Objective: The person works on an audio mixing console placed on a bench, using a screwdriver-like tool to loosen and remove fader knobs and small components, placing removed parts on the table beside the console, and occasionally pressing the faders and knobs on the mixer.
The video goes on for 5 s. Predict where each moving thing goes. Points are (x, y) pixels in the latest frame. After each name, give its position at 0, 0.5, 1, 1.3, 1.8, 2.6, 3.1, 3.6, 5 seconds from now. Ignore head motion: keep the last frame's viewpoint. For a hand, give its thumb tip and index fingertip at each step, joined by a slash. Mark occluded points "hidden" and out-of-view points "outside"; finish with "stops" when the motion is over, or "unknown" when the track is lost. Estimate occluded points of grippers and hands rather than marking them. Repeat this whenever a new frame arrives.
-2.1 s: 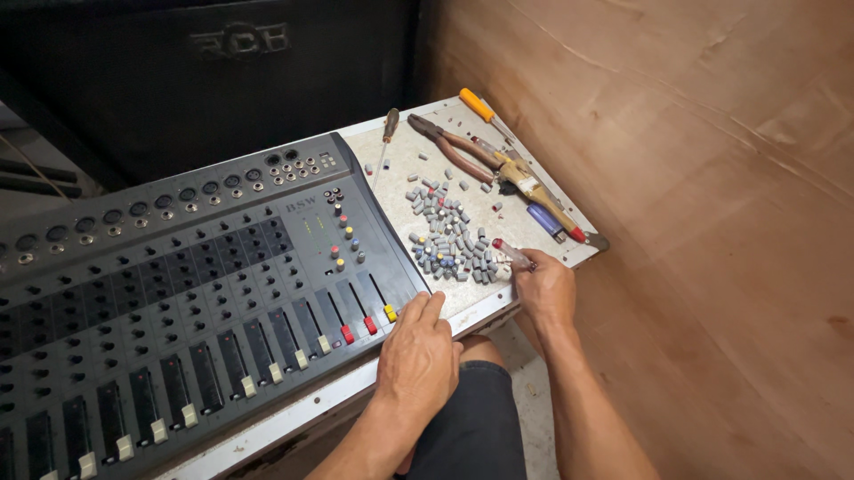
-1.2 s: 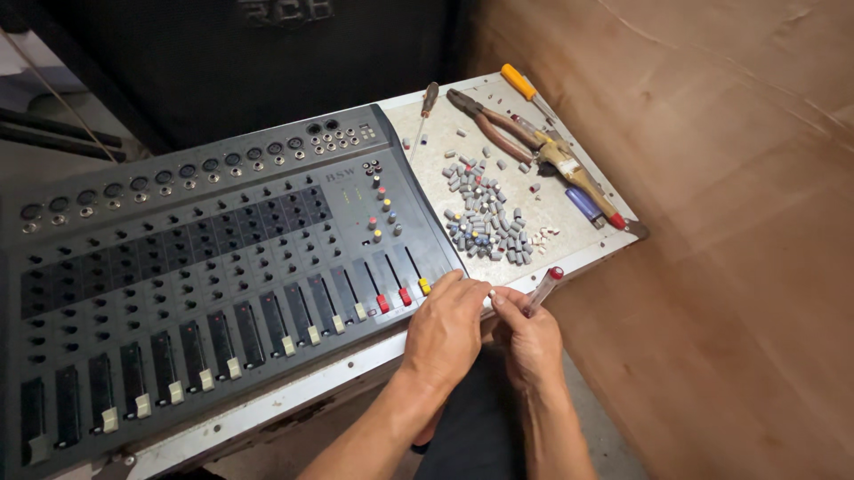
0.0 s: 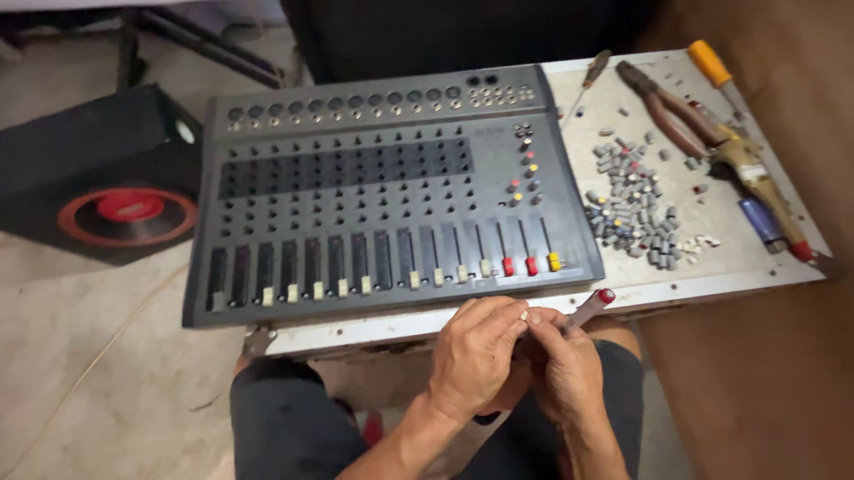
clear tester screwdriver with red cap: (586, 311) (613, 351) (582, 375) (567, 376) (567, 377) (557, 382) (545, 386) (551, 380) (563, 386)
small white button cap: (524, 316) (499, 314) (496, 308) (495, 306) (496, 307) (491, 307) (488, 305) (488, 306) (501, 307)
left hand: (519, 323)/(522, 305) (496, 322)/(497, 310) (494, 315)/(495, 301) (490, 313)/(493, 296) (488, 310)/(498, 303) (485, 305)/(497, 312) (482, 305)/(495, 306) (479, 305)/(495, 308) (490, 308)/(502, 306)
right hand: (537, 317)/(525, 314) (593, 325)/(556, 312) (539, 331)/(537, 325) (518, 335)/(522, 323) (520, 335)/(522, 326) (516, 343)/(521, 330) (501, 342)/(507, 328) (510, 344)/(512, 330) (525, 349)/(524, 331)

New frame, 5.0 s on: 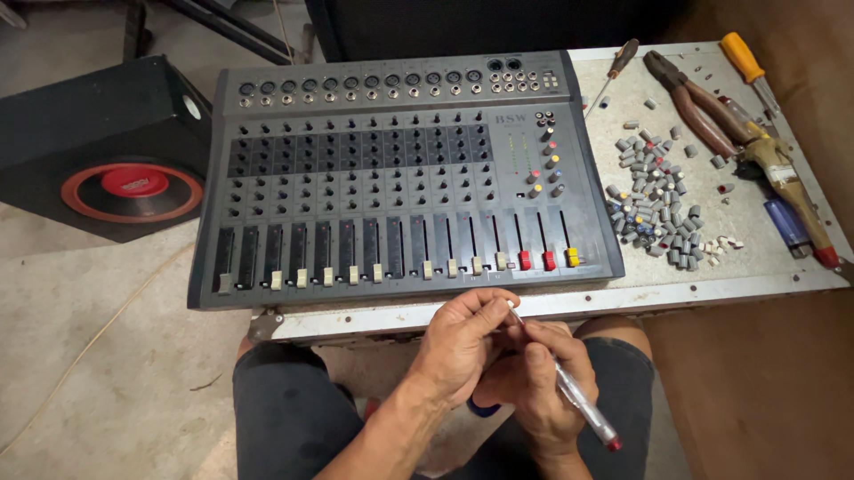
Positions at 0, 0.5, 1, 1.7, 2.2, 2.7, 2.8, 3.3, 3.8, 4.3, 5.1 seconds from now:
clear tester screwdriver with red cap: (571, 388) (580, 378) (566, 380) (570, 377) (570, 381) (583, 397) (586, 401) (592, 412) (602, 411) (613, 394) (611, 404)
small white button cap: (510, 304) (491, 291) (519, 315) (522, 319) (513, 318) (503, 309) (503, 309) (515, 317) (520, 317) (515, 313) (507, 308)
left hand: (499, 304)/(511, 303) (478, 292)/(494, 294) (505, 314)/(513, 319) (510, 318)/(516, 319) (501, 316)/(514, 321) (491, 304)/(503, 326) (491, 305)/(504, 322) (500, 311)/(514, 322) (508, 314)/(521, 314) (505, 309)/(519, 309) (492, 307)/(504, 311)
right hand: (533, 348)/(533, 330) (549, 333)/(554, 317) (521, 330)/(540, 320) (524, 331)/(541, 322) (522, 333)/(543, 322) (543, 348)/(540, 326) (541, 347)/(548, 328) (544, 364)/(556, 351) (560, 363)/(566, 353) (561, 355)/(567, 341) (562, 359)/(570, 345)

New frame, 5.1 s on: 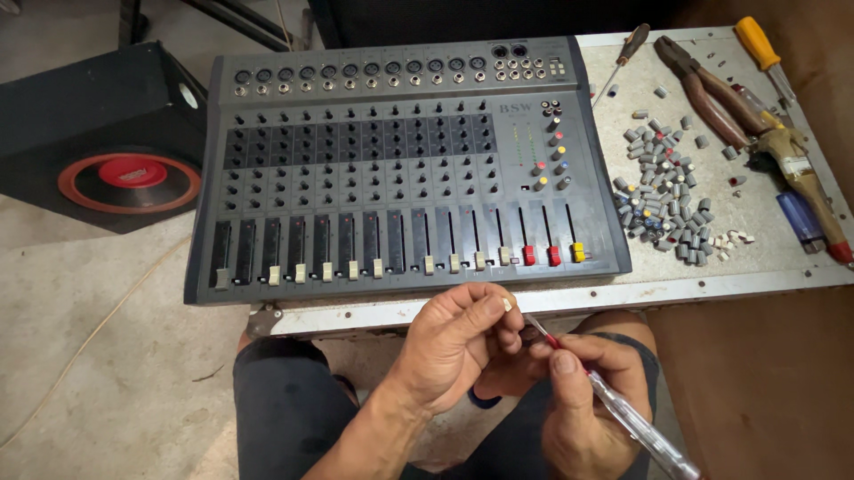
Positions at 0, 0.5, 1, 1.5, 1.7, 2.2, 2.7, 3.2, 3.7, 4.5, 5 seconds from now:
clear tester screwdriver with red cap: (615, 404) (595, 407) (597, 407) (619, 401) (625, 423) (594, 412) (606, 405) (606, 401) (611, 396) (612, 406) (595, 465)
small white button cap: (507, 304) (517, 312) (518, 316) (522, 321) (497, 296) (505, 307) (514, 313) (516, 314) (515, 317) (510, 333) (472, 380)
left hand: (492, 302)/(504, 307) (501, 311)/(518, 303) (504, 316)/(521, 309) (514, 322)/(522, 323) (485, 297)/(494, 298) (489, 298)/(504, 312) (499, 304)/(514, 315) (501, 311)/(517, 312) (502, 316)/(519, 310) (505, 341)/(514, 335) (466, 386)/(478, 385)
right hand: (564, 357)/(573, 342) (538, 353)/(552, 334) (537, 351)/(547, 335) (544, 349)/(551, 333) (569, 367)/(577, 355) (534, 356)/(545, 335) (542, 351)/(552, 335) (541, 349)/(548, 332) (542, 347)/(550, 333) (538, 357)/(542, 342) (507, 406)/(512, 381)

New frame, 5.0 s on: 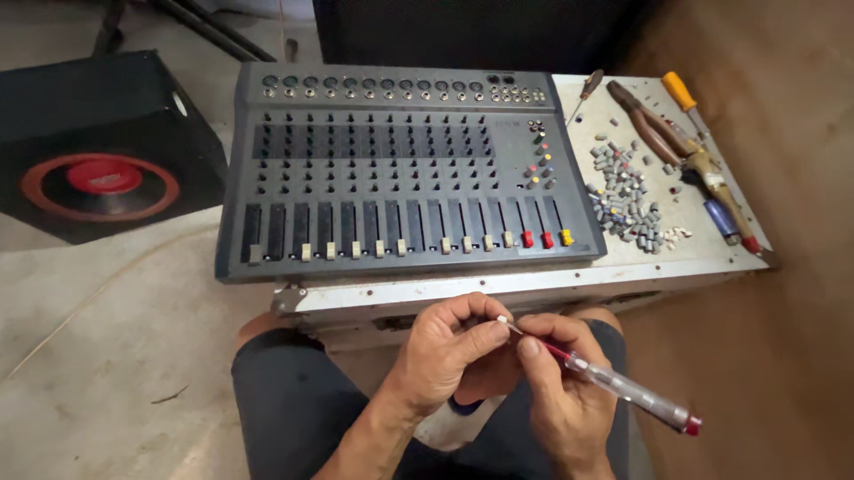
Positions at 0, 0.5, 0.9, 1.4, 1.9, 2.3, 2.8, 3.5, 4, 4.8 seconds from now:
clear tester screwdriver with red cap: (603, 377) (583, 413) (575, 419) (566, 398) (563, 368) (582, 356) (581, 350) (578, 343) (585, 345) (570, 354)
small white button cap: (502, 320) (478, 359) (435, 329) (462, 334) (474, 318) (499, 304) (497, 304) (496, 304) (481, 294) (479, 296)
left hand: (498, 324)/(506, 325) (472, 362)/(480, 361) (424, 330)/(438, 329) (447, 330)/(465, 337) (461, 314)/(477, 320) (488, 302)/(499, 303) (487, 302)/(499, 302) (492, 305)/(499, 306) (475, 295)/(483, 297) (474, 302)/(476, 291)
right hand: (529, 343)/(532, 322) (499, 374)/(498, 359) (495, 380)/(495, 368) (489, 357)/(491, 343) (491, 335)/(493, 323) (512, 324)/(516, 315) (512, 320)/(515, 312) (513, 318)/(513, 309) (520, 320)/(520, 316) (509, 321)/(515, 308)

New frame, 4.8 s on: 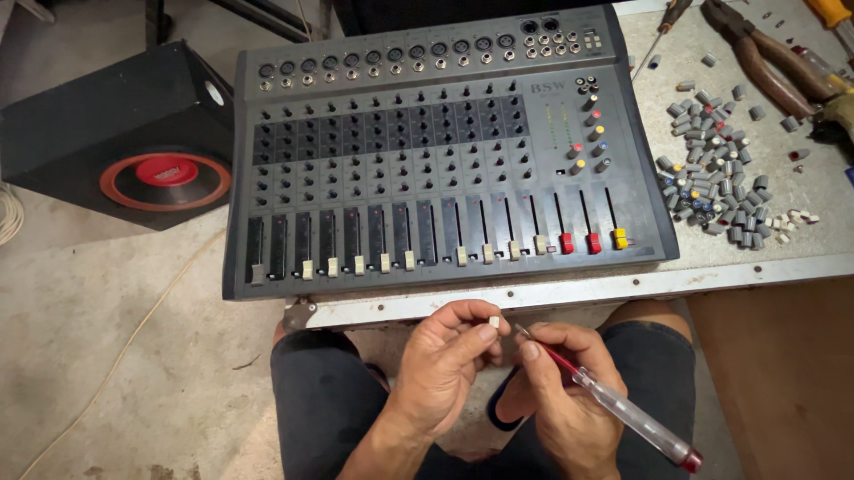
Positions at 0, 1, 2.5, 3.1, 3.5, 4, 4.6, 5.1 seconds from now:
clear tester screwdriver with red cap: (607, 397) (605, 395) (625, 381) (636, 367) (639, 362) (635, 360) stops
small white button cap: (494, 321) (504, 329) (495, 313) (522, 276) hidden hidden hidden hidden
left hand: (486, 329)/(491, 314) (493, 332)/(509, 322) (490, 321)/(499, 305) (521, 282)/(514, 275) (534, 261)/(532, 253) (529, 253)/(525, 249) (522, 269)/(524, 245) (514, 286)/(528, 251)
right hand: (532, 349)/(541, 332) (527, 352)/(531, 336) (554, 346)/(558, 336) (568, 327)/(568, 322) (571, 324)/(573, 317) (566, 323)/(570, 317) stops

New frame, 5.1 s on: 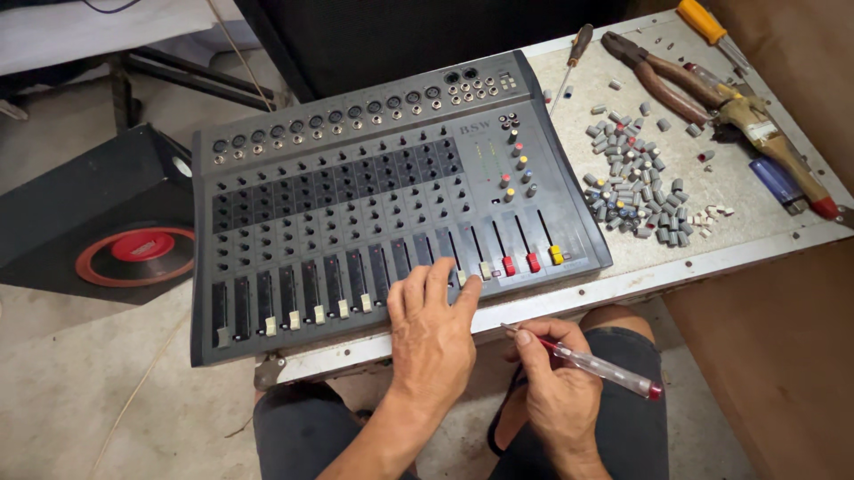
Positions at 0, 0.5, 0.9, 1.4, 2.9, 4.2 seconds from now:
clear tester screwdriver with red cap: (587, 361) (586, 361) (589, 362) (588, 359) (609, 358) (745, 275)
left hand: (465, 313)/(473, 278) (471, 310)/(474, 278) (460, 313)/(467, 289) (471, 309)/(474, 280) (458, 311)/(465, 285) (656, 314)/(664, 274)
right hand: (524, 335)/(526, 331) (523, 334)/(527, 330) (526, 336)/(529, 331) (525, 333)/(529, 329) (546, 329)/(549, 325) (742, 234)/(755, 229)

